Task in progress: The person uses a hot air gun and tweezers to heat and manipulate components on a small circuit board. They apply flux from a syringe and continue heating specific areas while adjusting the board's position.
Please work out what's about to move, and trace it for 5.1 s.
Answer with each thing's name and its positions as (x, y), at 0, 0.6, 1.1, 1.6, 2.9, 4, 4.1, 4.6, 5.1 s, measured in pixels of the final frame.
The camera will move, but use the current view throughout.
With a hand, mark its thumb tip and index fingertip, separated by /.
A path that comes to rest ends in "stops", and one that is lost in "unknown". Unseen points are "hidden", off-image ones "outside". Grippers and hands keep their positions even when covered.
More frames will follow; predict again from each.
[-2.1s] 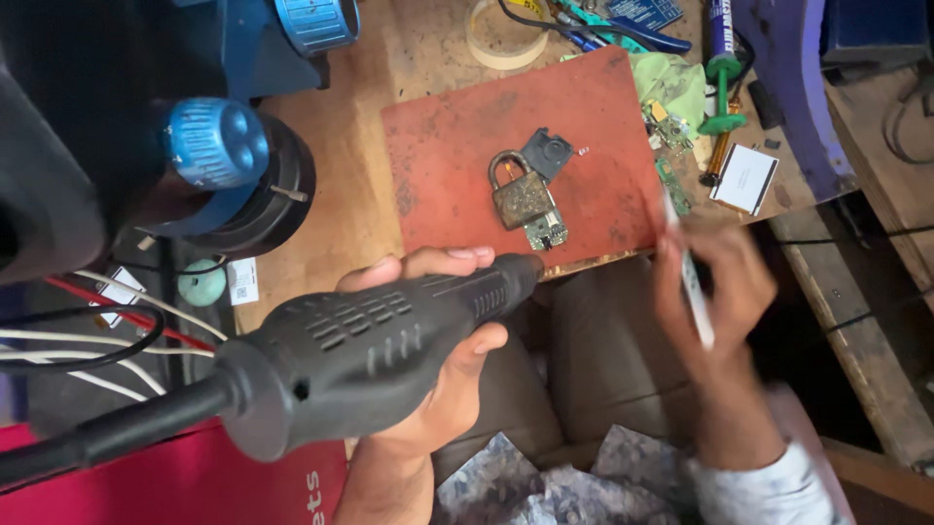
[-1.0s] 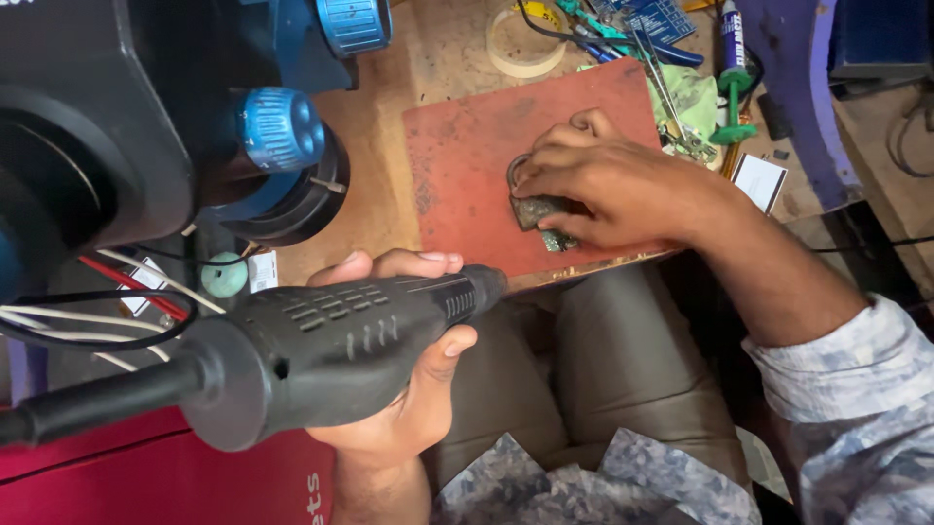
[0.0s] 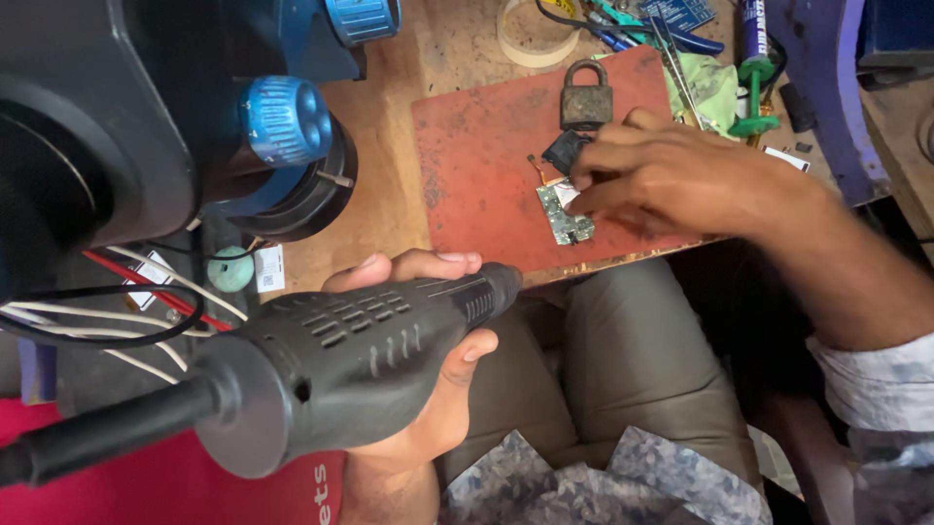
black hot air gun: (362, 359) (357, 364) (365, 360) (353, 362) (361, 352) (394, 331) (399, 331) (436, 327) (467, 311)
metal tweezers: (676, 70) (676, 70) (676, 70) (676, 70) (676, 70) (676, 70) (683, 77) (811, 196) (679, 323)
small green circuit board with white label: (565, 210) (542, 207) (541, 208) (541, 206) (576, 218) stops
left hand: (491, 337)/(388, 275) (488, 340)/(385, 278) (491, 337)/(387, 274) (483, 338)/(379, 276) (495, 322)/(387, 260) (505, 306)/(408, 252) (507, 303)/(413, 253) (540, 308)/(453, 248) (560, 303)/(480, 239)
right hand: (620, 228)/(580, 215) (598, 225)/(563, 208) (578, 233)/(556, 222) (590, 209)/(581, 191) (627, 256)/(629, 249) (708, 128)/(719, 111) (710, 130)/(728, 122) (829, 200)/(860, 197) (626, 290)/(640, 279)

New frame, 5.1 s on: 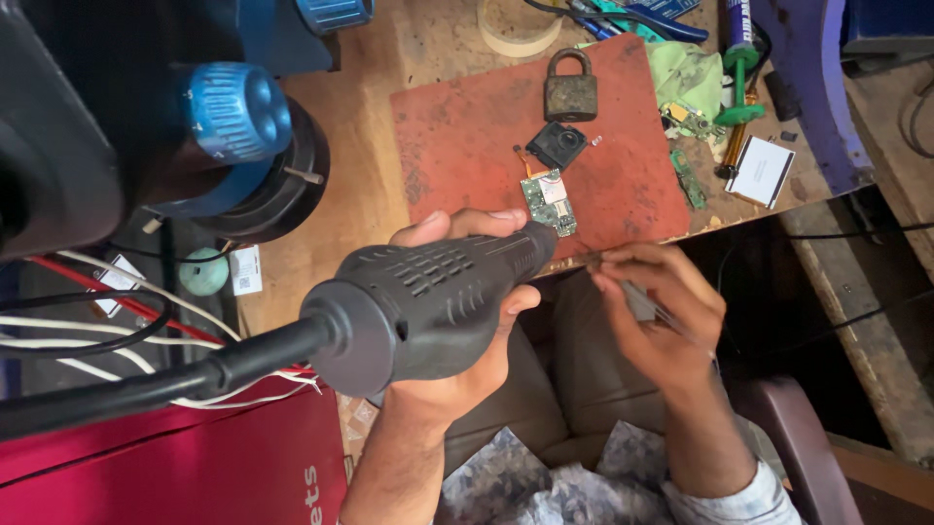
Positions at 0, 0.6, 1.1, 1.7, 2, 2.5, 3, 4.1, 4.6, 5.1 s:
black hot air gun: (435, 300) (437, 301) (448, 289) (460, 282) (421, 303) (401, 316) (396, 313) (389, 320) stops
metal tweezers: (657, 306) (597, 316) (599, 315) (603, 315) (680, 301) (707, 71) stops
flux syringe with green plunger: (740, 50) (740, 50) (740, 50) (740, 50) (740, 50) (747, 49) hidden (665, 181) (665, 179) (671, 175)
left hand: (532, 289)/(445, 225) (535, 288)/(444, 224) (543, 282)/(457, 217) (542, 272)/(462, 215) (527, 285)/(439, 230) (518, 294)/(426, 236) (511, 293)/(419, 235) stops
right hand: (606, 276)/(619, 264) (568, 288)/(590, 271) (569, 283)/(588, 274) (572, 286)/(593, 272) (645, 261)/(670, 265) (763, 79)/(750, 38) (850, 50)/(824, 33) (844, 131)/(657, 208) (828, 131)/(650, 209) (821, 141)/(638, 207)

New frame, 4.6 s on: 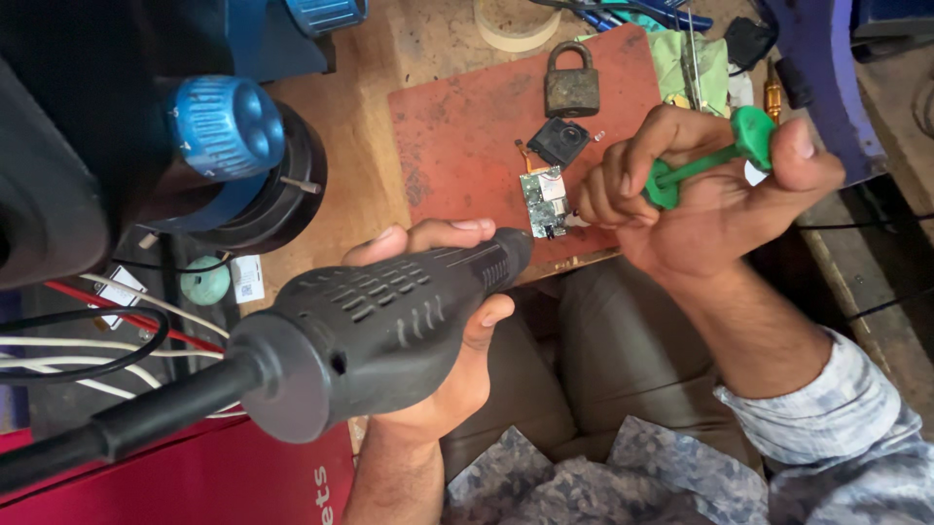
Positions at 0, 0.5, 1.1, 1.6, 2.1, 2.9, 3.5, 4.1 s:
flux syringe with green plunger: (655, 187) (652, 188) (646, 201) (634, 202) (635, 203) (628, 206) (643, 203) (790, 124)
right hand: (823, 127)/(645, 208) (816, 138)/(633, 206) (795, 160)/(620, 220) (774, 164)/(607, 219) (780, 164)/(609, 223) (752, 169)/(598, 231) (785, 166)/(616, 222) outside/(761, 132)

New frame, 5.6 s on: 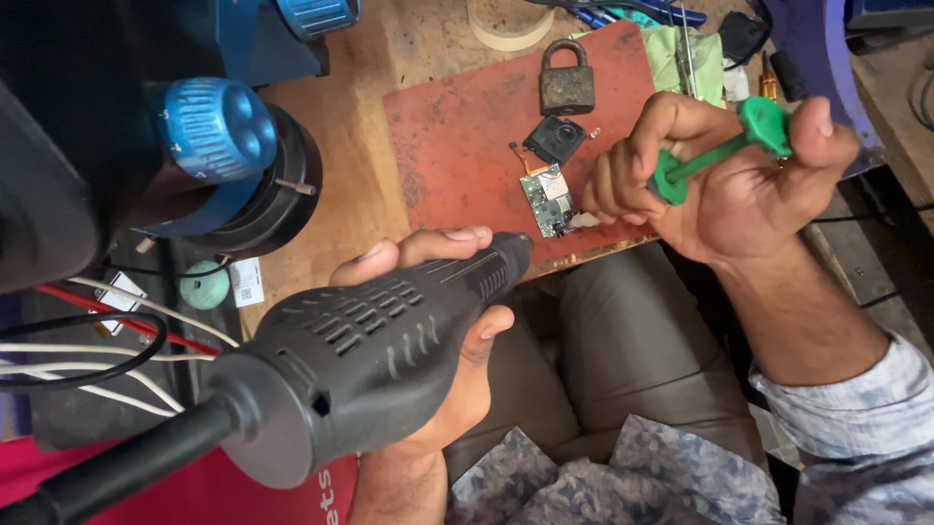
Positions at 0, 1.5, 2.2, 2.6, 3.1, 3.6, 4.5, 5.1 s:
black hot air gun: (376, 350) (390, 336) (396, 327) (422, 314) (456, 282) (458, 276) (469, 261) (473, 260)
metal tweezers: (686, 58) (684, 61) (592, 278) (589, 291) (588, 292) (588, 296) stops
flux syringe with green plunger: (663, 181) (762, 30) stops
left hand: (504, 308)/(398, 254) (514, 299)/(414, 247) (517, 304)/(418, 246) (532, 300)/(429, 245) (547, 282)/(459, 220) (546, 284)/(456, 218) (548, 271)/(495, 224) (552, 271)/(503, 222)
right hand: (836, 108)/(641, 182) (689, 84)/(712, 87) (600, 304)/(616, 299) (591, 313)/(612, 311) (582, 315)/(602, 312) (584, 316)/(602, 314) (582, 320)/(601, 325) (585, 317)/(603, 325)

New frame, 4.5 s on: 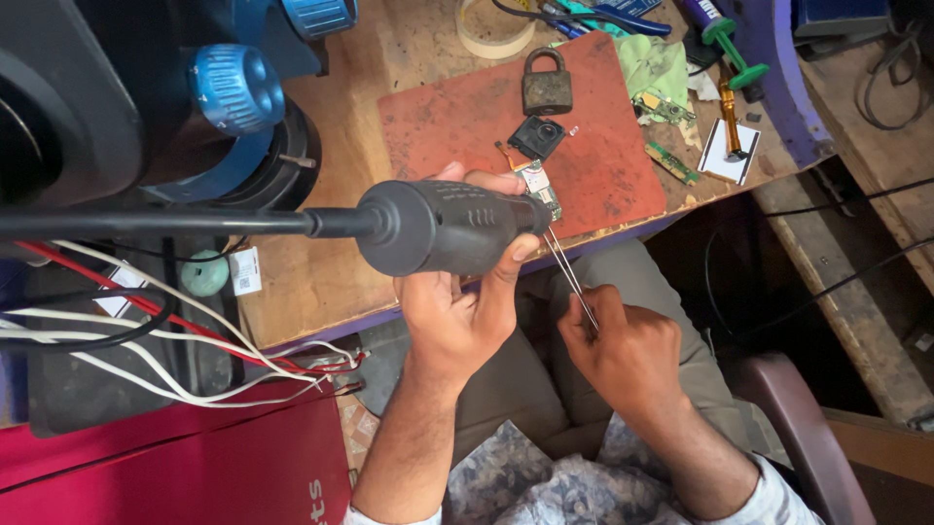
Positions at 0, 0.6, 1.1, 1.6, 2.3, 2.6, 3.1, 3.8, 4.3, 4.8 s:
black hot air gun: (458, 227) (462, 226) (452, 229) (444, 240) (452, 240) (457, 233) (475, 242) (484, 247) stops
left hand: (532, 235)/(481, 191) (536, 234)/(488, 189) (528, 235)/(462, 175) (525, 246)/(444, 190) (534, 245)/(453, 188) (537, 243)/(479, 190) (544, 239)/(474, 184) (538, 246)/(550, 241) (541, 244)/(514, 204) (537, 244)/(501, 196)

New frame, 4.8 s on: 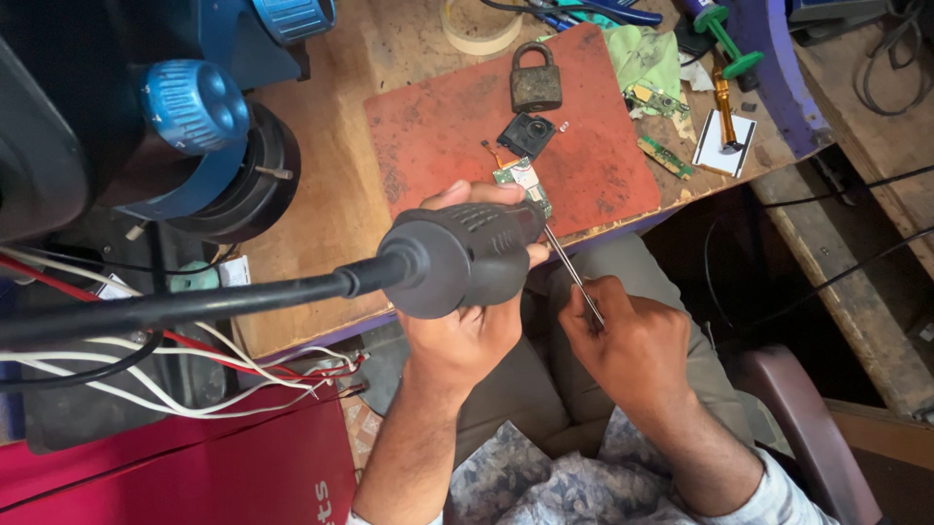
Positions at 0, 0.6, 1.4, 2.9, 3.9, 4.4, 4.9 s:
left hand: (525, 247)/(485, 201) (524, 251)/(460, 190) stops

